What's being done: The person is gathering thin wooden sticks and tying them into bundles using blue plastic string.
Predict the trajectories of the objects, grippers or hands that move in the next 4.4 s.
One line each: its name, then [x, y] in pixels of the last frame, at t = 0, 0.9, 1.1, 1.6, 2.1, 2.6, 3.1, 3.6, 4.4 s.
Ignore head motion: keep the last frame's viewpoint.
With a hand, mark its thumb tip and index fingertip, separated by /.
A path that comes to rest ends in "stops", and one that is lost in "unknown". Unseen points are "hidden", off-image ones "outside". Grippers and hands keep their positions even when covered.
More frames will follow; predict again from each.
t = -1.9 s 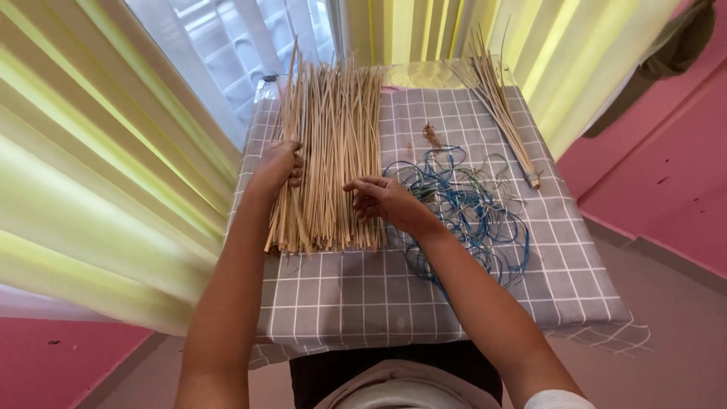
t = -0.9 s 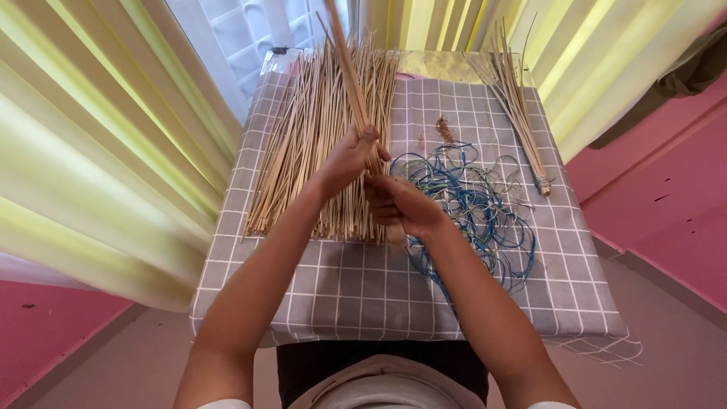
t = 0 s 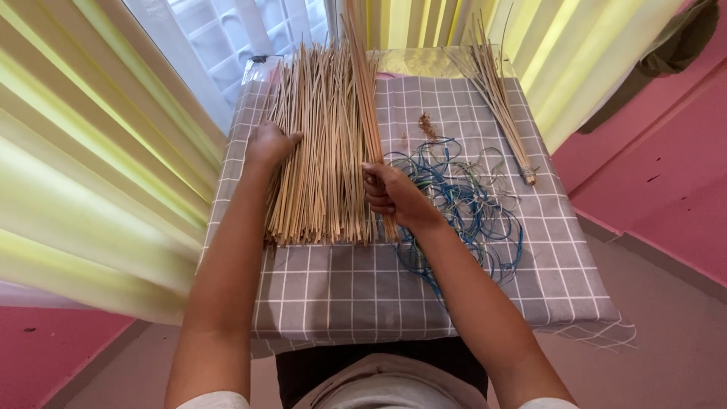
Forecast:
untied bundle of thin wooden sticks: [369, 123] [369, 126] [368, 125] [368, 124] [368, 124] [368, 122] [362, 117] [356, 108] [346, 140]
left hand: [307, 140]/[278, 143] [305, 136]/[290, 139] [304, 133]/[292, 137] [294, 126]/[278, 129] [301, 130]/[283, 138] [293, 116]/[293, 130] [331, 101]/[349, 119] [331, 97]/[366, 107] [373, 195]/[375, 217]
right hand: [364, 165]/[372, 180] [366, 164]/[371, 182] [366, 165]/[371, 182] [365, 164]/[370, 182] [365, 166]/[369, 183] [365, 165]/[369, 183] [357, 160]/[344, 175] [356, 168]/[341, 174] [395, 155]/[345, 168]

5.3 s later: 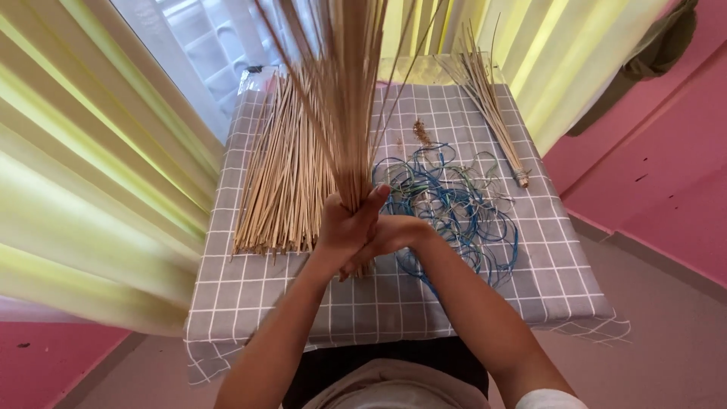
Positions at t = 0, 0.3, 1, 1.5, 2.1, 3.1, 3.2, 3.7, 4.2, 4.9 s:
untied bundle of thin wooden sticks: [351, 142] [345, 145] [429, 109] [427, 113] [421, 114] [383, 123] [387, 123] [353, 118] [358, 137] [351, 133]
left hand: [380, 185]/[370, 220] [378, 169]/[372, 216] [366, 146]/[358, 150] [358, 148]/[361, 153] [356, 133]/[345, 142] [360, 116]/[365, 121] [355, 115]/[361, 119] [385, 136]/[384, 159] [391, 191]/[380, 198] [390, 179]/[370, 214]
right hand: [350, 273]/[334, 266] [345, 257]/[343, 267] [397, 144]/[391, 161] [394, 150]/[388, 165] [392, 148]/[385, 163] [363, 162]/[361, 176] [361, 163]/[357, 176] [341, 229]/[345, 240] [345, 272]/[326, 245] [332, 263]/[341, 261]

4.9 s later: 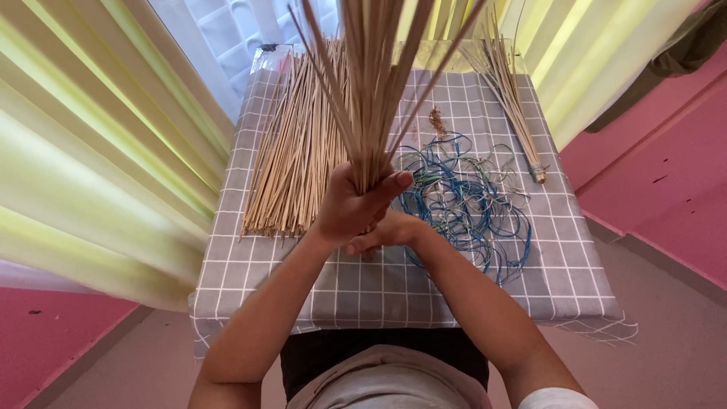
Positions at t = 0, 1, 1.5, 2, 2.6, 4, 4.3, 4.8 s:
untied bundle of thin wooden sticks: [369, 119] [398, 113] [399, 112] [396, 111] [395, 109] [367, 109] [368, 118] [375, 110]
left hand: [409, 169]/[386, 204] [323, 129]/[291, 135] [319, 134]/[301, 134] [319, 130]/[306, 132] [311, 117]/[298, 130] [410, 164]/[399, 128] [407, 176]/[395, 169] [410, 162]/[399, 189]
right hand: [341, 252]/[351, 250] [372, 162]/[378, 192] [376, 161]/[377, 189] [375, 161]/[375, 189] [376, 162]/[374, 190] [348, 207]/[359, 219] [343, 235]/[348, 235] [341, 244]/[338, 249]

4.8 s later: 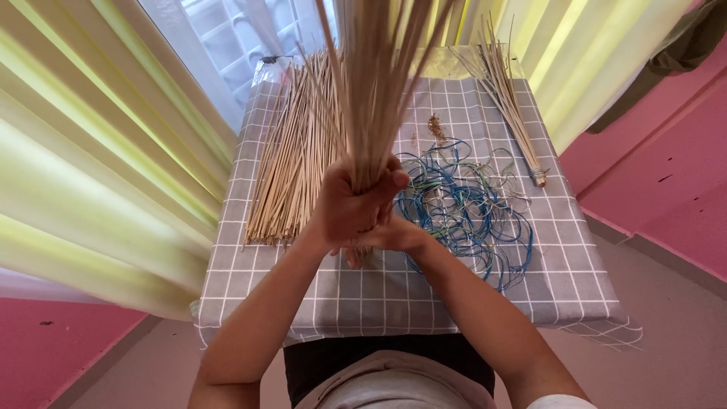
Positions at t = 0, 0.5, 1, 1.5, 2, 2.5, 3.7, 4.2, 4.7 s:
untied bundle of thin wooden sticks: [370, 119] [350, 134] [326, 132] [333, 129] [414, 116] [437, 115] [354, 121] [353, 129] [329, 127]
left hand: [405, 170]/[395, 197] [389, 181]/[371, 203] [381, 177]/[368, 204] [380, 172]/[364, 202] [361, 106]/[367, 119] [365, 155]/[355, 155] [373, 147]/[382, 133] [389, 196]/[377, 211] [385, 193]/[368, 214]
right hand: [341, 252]/[338, 256] [331, 261]/[333, 261] [327, 256]/[315, 224] [324, 244]/[338, 261] [386, 164]/[386, 192] [407, 143]/[398, 172] [343, 209]/[341, 221] [342, 257]/[325, 248] [326, 244]/[346, 255]

